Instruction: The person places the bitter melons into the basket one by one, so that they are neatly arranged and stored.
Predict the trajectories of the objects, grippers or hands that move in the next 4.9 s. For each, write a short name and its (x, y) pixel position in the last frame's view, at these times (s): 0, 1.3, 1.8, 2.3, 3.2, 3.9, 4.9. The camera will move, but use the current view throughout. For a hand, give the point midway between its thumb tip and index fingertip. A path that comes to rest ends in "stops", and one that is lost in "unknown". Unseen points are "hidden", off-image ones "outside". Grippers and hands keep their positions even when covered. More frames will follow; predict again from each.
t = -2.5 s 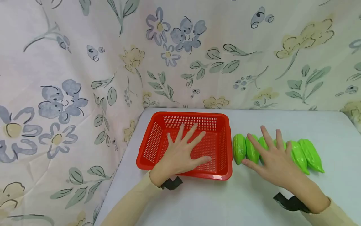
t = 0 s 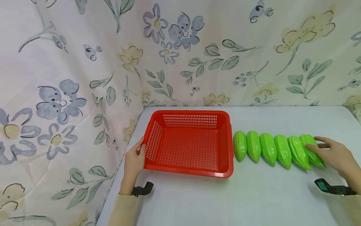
green bitter melon: (312, 150) (316, 146) (317, 140) (318, 135) (242, 124) (197, 127) (164, 134)
right hand: (317, 142) (324, 137) unknown

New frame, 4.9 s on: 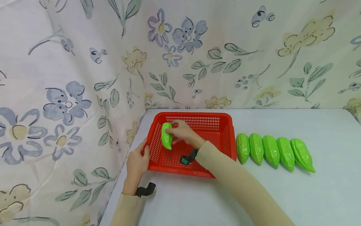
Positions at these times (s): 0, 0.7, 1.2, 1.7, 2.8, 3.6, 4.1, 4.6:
right hand: (166, 128) (167, 133) (167, 135) (169, 134) (181, 127) (223, 128) (245, 126) (275, 128)

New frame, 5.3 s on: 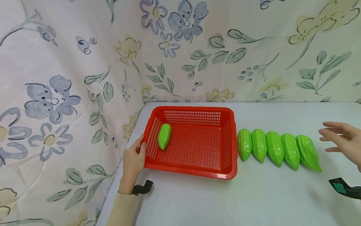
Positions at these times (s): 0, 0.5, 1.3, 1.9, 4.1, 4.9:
green bitter melon: (309, 153) (309, 153) (308, 152) (306, 151) (330, 133) (274, 126)
right hand: (326, 126) (322, 132) (308, 138) (307, 139) (334, 115) (280, 111)

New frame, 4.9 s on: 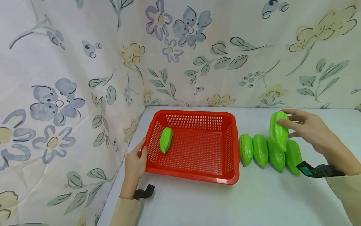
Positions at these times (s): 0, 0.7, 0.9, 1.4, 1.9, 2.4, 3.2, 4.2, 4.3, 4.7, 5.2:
green bitter melon: (279, 131) (238, 130) (226, 131) (205, 132) (184, 134) (172, 133) (176, 143) stops
right hand: (281, 116) (236, 118) (224, 120) (203, 121) (182, 123) (169, 123) (174, 133) (177, 128) (177, 126) (178, 124) (183, 124)

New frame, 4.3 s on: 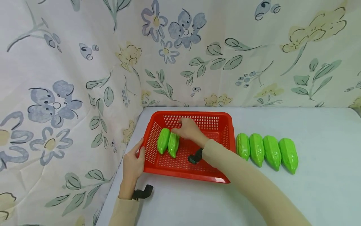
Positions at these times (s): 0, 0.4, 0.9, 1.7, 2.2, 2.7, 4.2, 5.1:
right hand: (175, 126) (175, 124) (180, 125) (215, 121) (244, 120) (273, 120) (288, 141) (289, 141)

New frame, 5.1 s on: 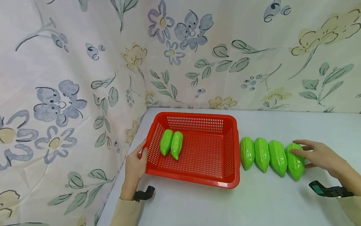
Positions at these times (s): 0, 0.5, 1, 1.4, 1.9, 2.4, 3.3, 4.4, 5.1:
green bitter melon: (296, 161) (302, 151) (305, 143) (288, 140) (268, 136) (239, 137) (203, 136) (188, 146) (187, 147)
right hand: (295, 146) (305, 135) (308, 128) (291, 125) (268, 122) (237, 123) (201, 124) (185, 135) (184, 137)

